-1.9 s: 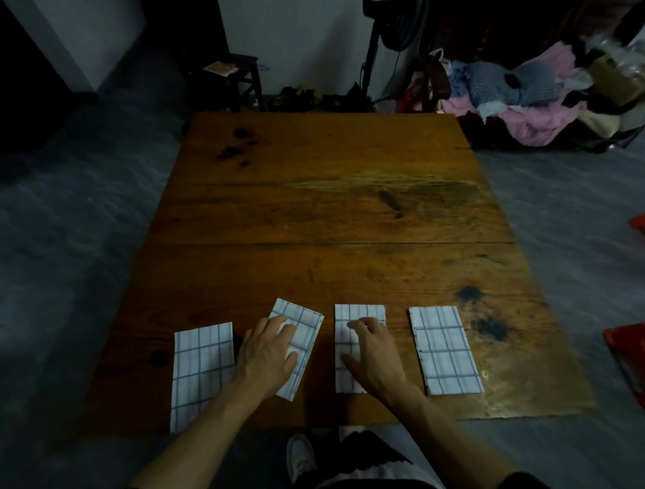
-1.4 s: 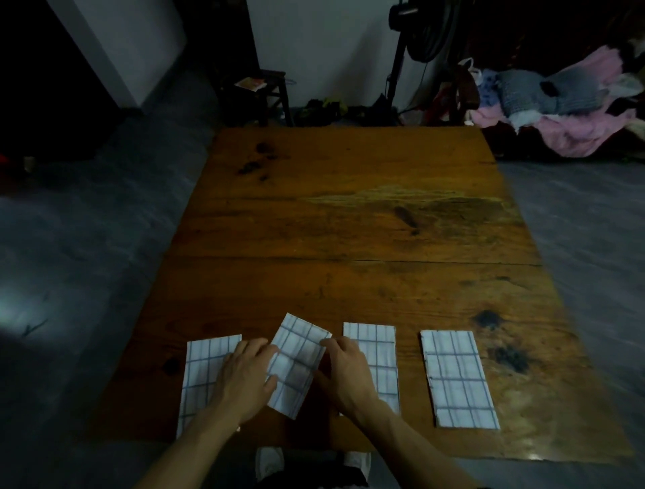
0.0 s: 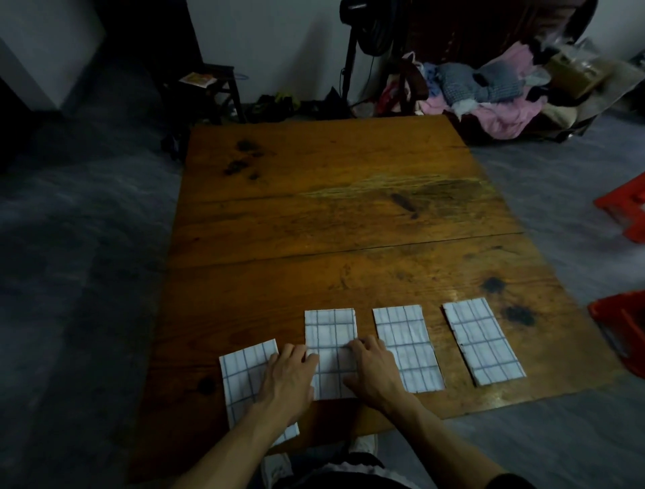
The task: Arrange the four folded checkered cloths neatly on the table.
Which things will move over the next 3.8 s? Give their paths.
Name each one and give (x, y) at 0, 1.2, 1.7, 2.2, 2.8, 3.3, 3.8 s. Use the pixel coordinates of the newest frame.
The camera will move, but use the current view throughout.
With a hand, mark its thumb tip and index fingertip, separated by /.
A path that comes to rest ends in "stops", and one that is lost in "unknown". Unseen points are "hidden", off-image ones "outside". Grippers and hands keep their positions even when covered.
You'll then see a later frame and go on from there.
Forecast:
folded checkered cloth: (256, 392) (256, 392) (259, 397) (257, 397) (259, 387) (258, 383) (259, 359)
left hand: (316, 380)/(320, 349) (304, 381)/(304, 347) (253, 417)/(245, 372) (249, 425)/(244, 378) (243, 401)/(252, 358) (244, 423)/(242, 373) (246, 392)/(241, 346)
right hand: (341, 374)/(347, 341) (333, 371)/(333, 337) (281, 407)/(278, 368) (276, 410)/(271, 372) (273, 417)/(275, 367) (272, 417)/(274, 364) (271, 389)/(273, 342)

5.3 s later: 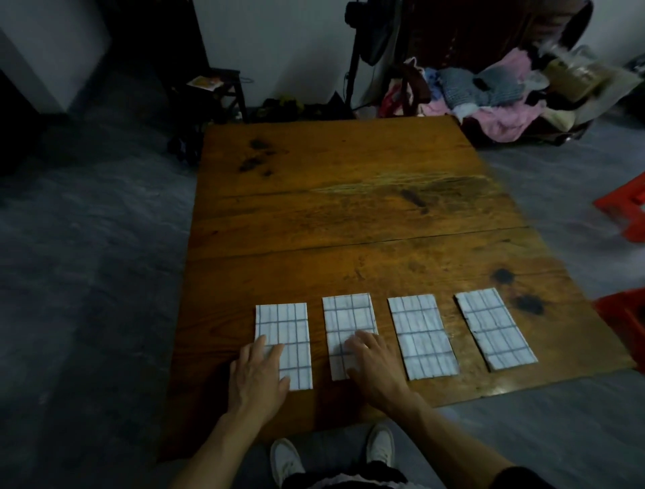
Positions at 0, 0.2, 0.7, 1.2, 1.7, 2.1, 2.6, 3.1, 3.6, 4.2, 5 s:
folded checkered cloth: (283, 346) (284, 346) (301, 346) stops
left hand: (293, 372)/(281, 335) (295, 376)/(282, 337) (315, 376)/(301, 337) (316, 376)/(303, 337) (341, 360)/(327, 325) (379, 352)/(364, 320) (394, 354)/(386, 320) (384, 365)/(377, 327) (383, 365)/(377, 328) (383, 364)/(377, 328) (429, 338)/(416, 307)
right hand: (346, 368)/(343, 339) (350, 370)/(344, 344) (360, 370)/(353, 346) (360, 372)/(354, 346) (404, 348)/(404, 323) (433, 353)/(429, 327) (433, 360)/(425, 330) (425, 360)/(418, 329) (422, 358)/(414, 329) (424, 358)/(415, 329) (481, 337)/(478, 311)

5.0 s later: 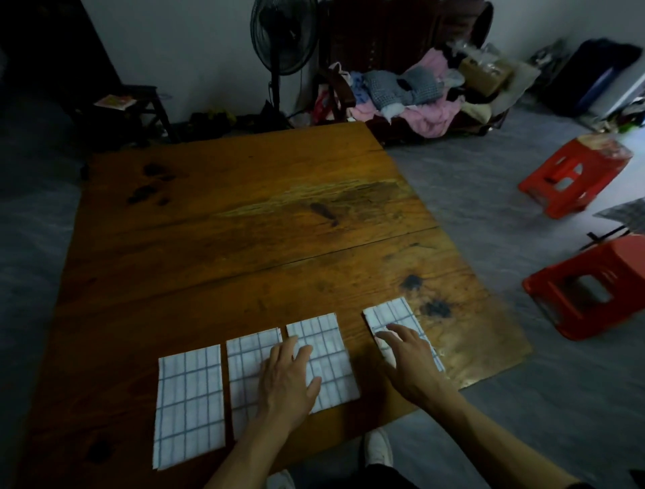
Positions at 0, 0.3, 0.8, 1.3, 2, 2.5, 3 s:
folded checkered cloth: (402, 340) (402, 340) (404, 340) (405, 339) (386, 338) stops
left hand: (323, 371)/(311, 337) (362, 362)/(345, 331) (405, 365)/(389, 333) (416, 378)/(401, 343) (387, 374)/(378, 342) (382, 377)/(373, 343) (380, 378)/(372, 345)
right hand: (379, 359)/(376, 330) (409, 346)/(401, 317) (425, 358)/(414, 327) (432, 362)/(418, 334) (413, 362)/(400, 335) (408, 364)/(397, 339) (407, 366)/(396, 341)

